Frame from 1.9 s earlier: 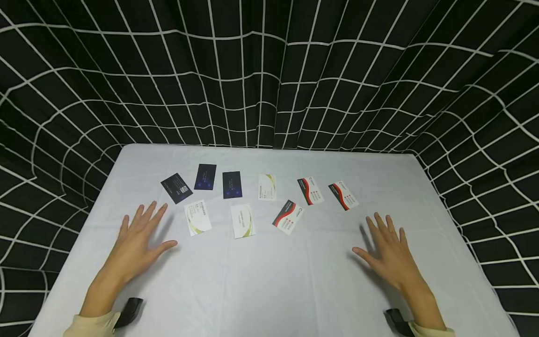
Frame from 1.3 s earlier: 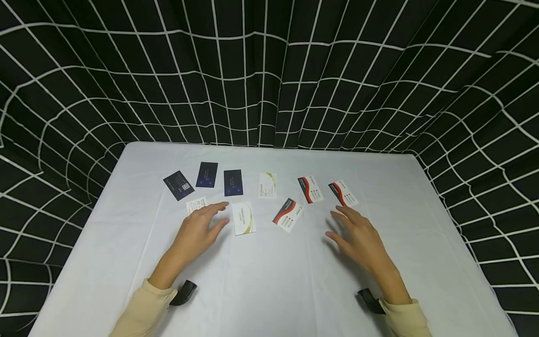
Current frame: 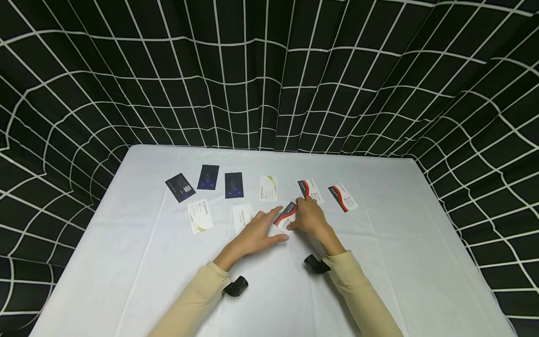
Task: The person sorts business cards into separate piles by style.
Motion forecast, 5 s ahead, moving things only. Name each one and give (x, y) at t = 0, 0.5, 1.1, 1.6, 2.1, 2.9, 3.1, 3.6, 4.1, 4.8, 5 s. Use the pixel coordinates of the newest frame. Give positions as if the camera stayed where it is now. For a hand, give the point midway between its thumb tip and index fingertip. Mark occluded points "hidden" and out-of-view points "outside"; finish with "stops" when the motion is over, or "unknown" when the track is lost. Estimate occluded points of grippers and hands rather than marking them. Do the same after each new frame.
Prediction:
red, black and white business card: (286, 218) (290, 218) (286, 215) (264, 231) (239, 247) (226, 256) (225, 255) (227, 255) (223, 253) stops
left hand: (290, 222) (287, 216) (281, 211) (266, 225) (238, 240) (222, 251) (222, 252) (231, 242) (273, 220) (310, 189) (311, 187)
right hand: (298, 217) (304, 210) (303, 211) (285, 229) (259, 245) (248, 253) (248, 253) (252, 248) (286, 219) (320, 197) (321, 197)

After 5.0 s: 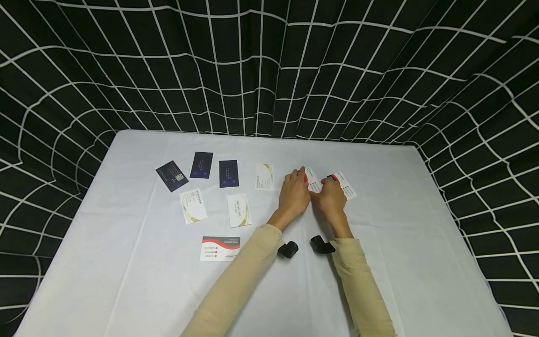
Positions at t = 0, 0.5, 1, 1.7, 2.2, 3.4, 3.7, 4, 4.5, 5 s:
red, black and white business card: (310, 181) (312, 183) (312, 194) (293, 201) (278, 204) (220, 246) stops
left hand: (310, 177) (310, 175) (310, 184) (293, 192) (276, 196) (217, 238) (215, 241) stops
right hand: (319, 188) (322, 189) (324, 189) (308, 196) (293, 199) (238, 238) (236, 241) stops

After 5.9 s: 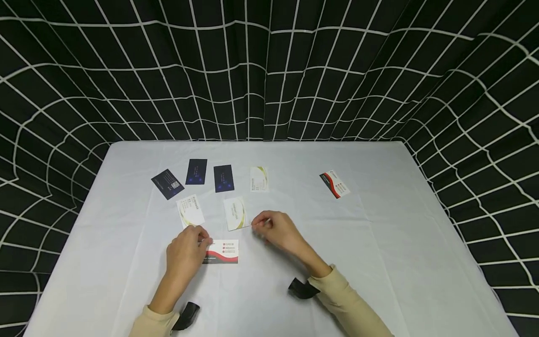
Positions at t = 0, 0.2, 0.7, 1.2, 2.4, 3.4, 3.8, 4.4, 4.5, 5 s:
red, black and white business card: (219, 251) (227, 250) (230, 249) (222, 251) stops
red, black and white business card: (334, 183) (334, 183) (334, 183) (333, 183) (334, 183) (328, 186) (324, 191) (286, 208) (280, 210) (241, 227)
left hand: (214, 241) (221, 231) (228, 239) (218, 245) (221, 240) (319, 185) (323, 183) (285, 203) (278, 205) (240, 221)
right hand: (258, 229) (285, 213) (309, 211) (336, 188) (343, 194) (344, 191) (337, 195) (299, 205) (292, 207) (256, 222)

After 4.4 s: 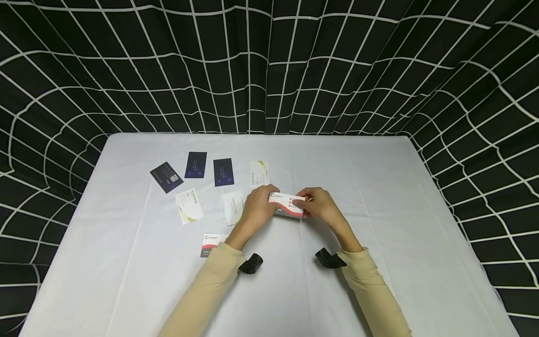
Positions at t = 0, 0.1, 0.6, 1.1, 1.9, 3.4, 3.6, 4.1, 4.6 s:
red, black and white business card: (286, 205) (280, 207) (238, 225) (214, 241) (211, 245) (203, 250) stops
left hand: (285, 199) (278, 201) (239, 217) (217, 233) (215, 239) (239, 203) (246, 191) (257, 183) (258, 182)
right hand: (300, 201) (293, 203) (256, 218) (235, 233) (235, 239) (262, 200) (265, 181) (262, 170) (268, 170)

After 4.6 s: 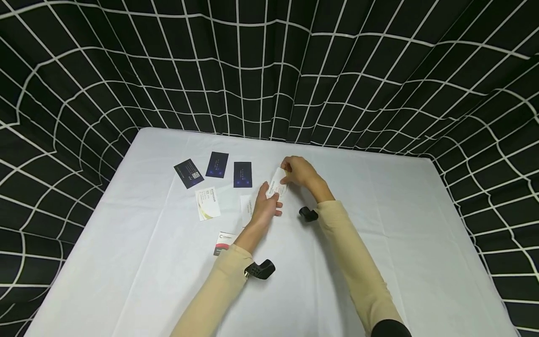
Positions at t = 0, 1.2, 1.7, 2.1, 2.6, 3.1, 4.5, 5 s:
white business card with gold curve: (277, 183) (287, 225) (285, 246) (284, 248) stops
white business card with gold curve: (248, 209) (248, 209) (248, 209) (248, 209) (248, 209) (248, 209) (254, 207) (265, 208)
left hand: (278, 188) (290, 220) (286, 240) (282, 244) (280, 243) (282, 237) (248, 210) (259, 211)
right hand: (288, 176) (305, 222) (305, 246) (303, 249) (303, 249) (302, 245) (261, 197) (283, 205)

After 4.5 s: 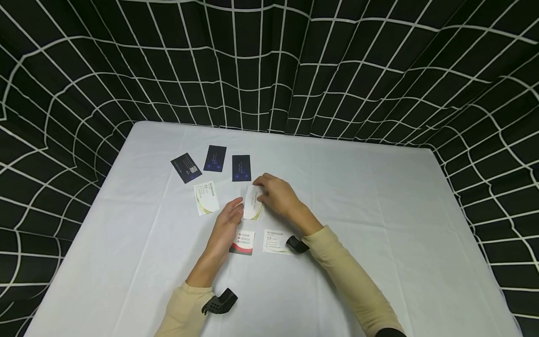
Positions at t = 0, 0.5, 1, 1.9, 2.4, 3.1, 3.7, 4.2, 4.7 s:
white business card with gold curve: (253, 202) (265, 203) (286, 236) (289, 243) (290, 246) (293, 253) stops
white business card with gold curve: (206, 198) (206, 198) (206, 198) (206, 198) (206, 198) (206, 198) (210, 196) (205, 197) (221, 203)
left hand: (247, 205) (258, 206) (279, 229) (278, 236) (277, 237) (237, 203) (215, 190) (207, 189) (218, 194)
right hand: (260, 192) (282, 199) (304, 239) (305, 245) (304, 246) (266, 222) (219, 209) (214, 207) (234, 205)

